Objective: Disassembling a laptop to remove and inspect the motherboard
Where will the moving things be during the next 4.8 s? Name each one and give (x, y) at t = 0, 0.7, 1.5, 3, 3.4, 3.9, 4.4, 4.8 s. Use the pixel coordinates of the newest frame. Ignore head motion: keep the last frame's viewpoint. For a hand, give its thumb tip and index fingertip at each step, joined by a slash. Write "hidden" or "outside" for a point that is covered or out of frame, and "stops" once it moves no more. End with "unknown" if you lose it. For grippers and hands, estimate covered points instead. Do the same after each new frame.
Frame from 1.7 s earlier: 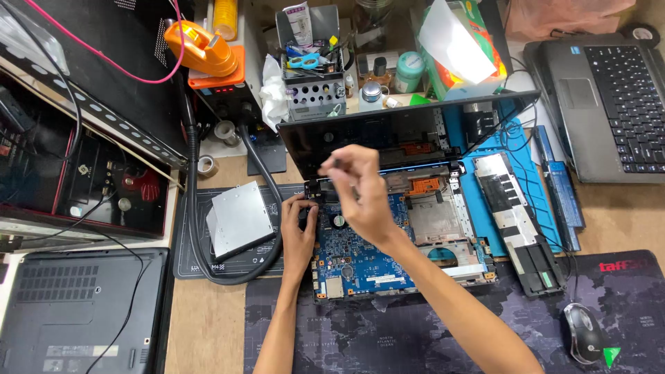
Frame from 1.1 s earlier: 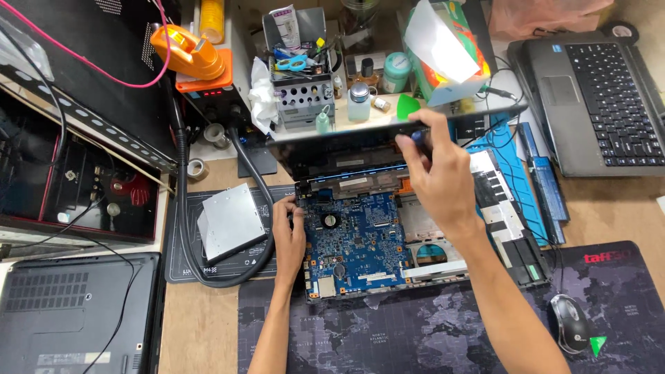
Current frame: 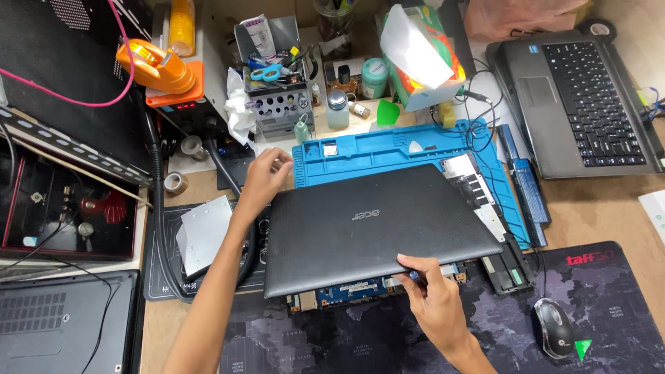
black Acer laptop chassis with screen: (376, 231) (376, 232) (377, 231) (367, 221) (369, 219) (362, 220) stops
small blue-handled screwdriver: (416, 277) (418, 278) (425, 280) (412, 183) (374, 201) (234, 113) (245, 116) (247, 112)
left hand: (290, 164)/(293, 166) (301, 149)/(306, 150) (262, 242)/(265, 243) (358, 298)/(362, 283) (252, 238)/(264, 224) (255, 224)/(267, 207) stops
right hand: (399, 279)/(403, 259) (402, 281)/(406, 262) (403, 277)/(406, 256) (382, 185)/(391, 154) (372, 223)/(342, 202) (233, 125)/(225, 110) (250, 124)/(244, 114) (252, 114)/(243, 107)

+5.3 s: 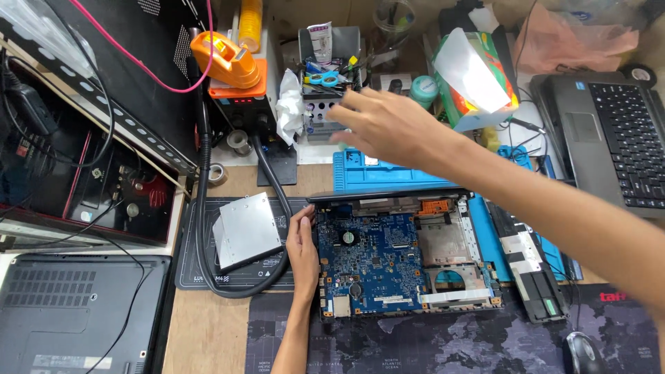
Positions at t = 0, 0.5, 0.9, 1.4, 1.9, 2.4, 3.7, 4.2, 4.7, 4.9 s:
black Acer laptop chassis with screen: (401, 231) (411, 229) (411, 232) (411, 223) stops
left hand: (304, 220)/(312, 205) (337, 240)/(334, 221) (413, 301)/(406, 271) (418, 300)/(409, 264) (418, 301)/(410, 264) (328, 218)/(328, 212) (312, 198)/(318, 210) (317, 200)/(320, 203) (321, 208)/(325, 202) (331, 211)/(332, 206)
right hand: (332, 136)/(334, 122) (437, 199)/(441, 181) (437, 197)/(443, 183) (438, 172)/(443, 155) (446, 217)/(455, 206) (399, 270)/(400, 248) stops

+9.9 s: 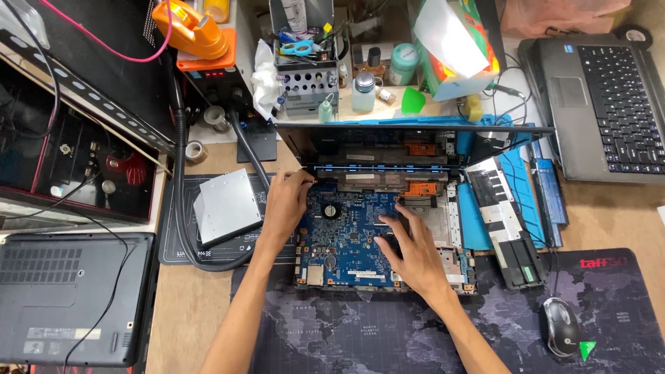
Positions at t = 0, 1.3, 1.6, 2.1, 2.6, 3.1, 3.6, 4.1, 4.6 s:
blue laptop motherboard: (348, 237) (348, 237) (348, 237) (348, 237) (348, 237) (350, 239) (352, 238) (359, 237) (371, 257)
left hand: (307, 183)/(313, 181) (314, 182)/(310, 183) (316, 187)/(313, 187) (317, 188)/(314, 184) (303, 204)/(303, 185) (307, 221)/(305, 198) (305, 221)/(304, 200) (303, 218)/(303, 199) (298, 216)/(308, 205)
right hand: (377, 239)/(379, 217) (377, 239)/(383, 216) (376, 239)/(383, 217) (377, 238)/(384, 217) (377, 238)/(386, 216) (387, 231)/(399, 218) (396, 223)/(398, 210) (405, 223)/(404, 205) (420, 232)/(415, 213)

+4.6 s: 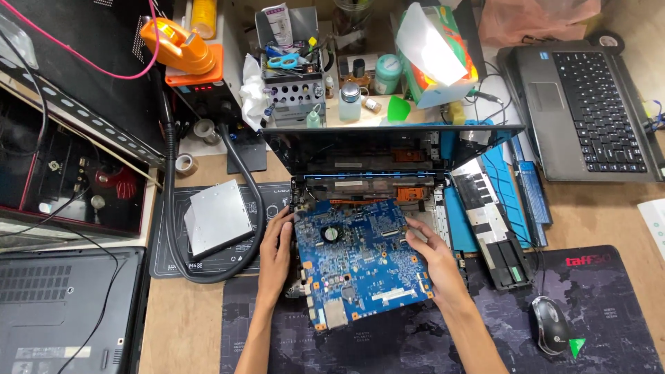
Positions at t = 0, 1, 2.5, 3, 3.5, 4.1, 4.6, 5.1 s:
black Acer laptop chassis with screen: (376, 197) (376, 197) (383, 209) (425, 223) (577, 291) (664, 290) outside outside
blue laptop motherboard: (361, 262) (349, 262) (353, 271) (372, 283) (444, 317) (462, 302) stops
left hand: (287, 224)/(298, 213) (289, 245)/(293, 248) (294, 258)/(292, 257) (321, 249)/(304, 252) (397, 245)/(366, 241) (428, 246)/(404, 248) (429, 246)/(407, 251) (429, 247)/(410, 251)
right hand: (406, 235)/(402, 217) (394, 242)/(395, 219) (403, 203)/(400, 195) (504, 214)/(501, 204) outside outside outside outside

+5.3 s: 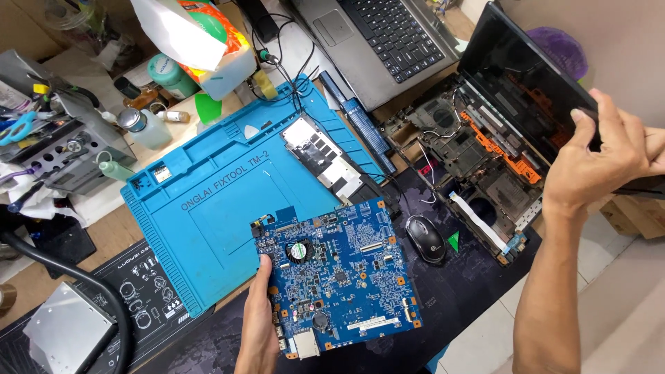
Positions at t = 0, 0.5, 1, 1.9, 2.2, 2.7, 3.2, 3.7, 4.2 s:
black Acer laptop chassis with screen: (503, 143) (491, 142) (502, 139) (494, 131) (485, 133) stops
blue laptop motherboard: (337, 278) (339, 277) (331, 285) (337, 280) (337, 280) (256, 253) (217, 265) (221, 278) (196, 321)
left hand: (268, 257)/(274, 256) (272, 253)/(272, 256) (260, 264)/(268, 264) (269, 259)/(274, 260) (266, 261)/(272, 260) (171, 262)/(190, 265) (146, 284)/(167, 289) (142, 276)/(158, 282) (226, 303)/(245, 310)
right hand: (579, 108)/(588, 93) (549, 137)/(552, 117) (560, 123)/(558, 89) (537, 116)/(535, 86) (513, 116)/(538, 81) (318, 224)/(311, 197) (275, 249)/(273, 237) (290, 261)/(295, 272) (243, 247)/(236, 243)

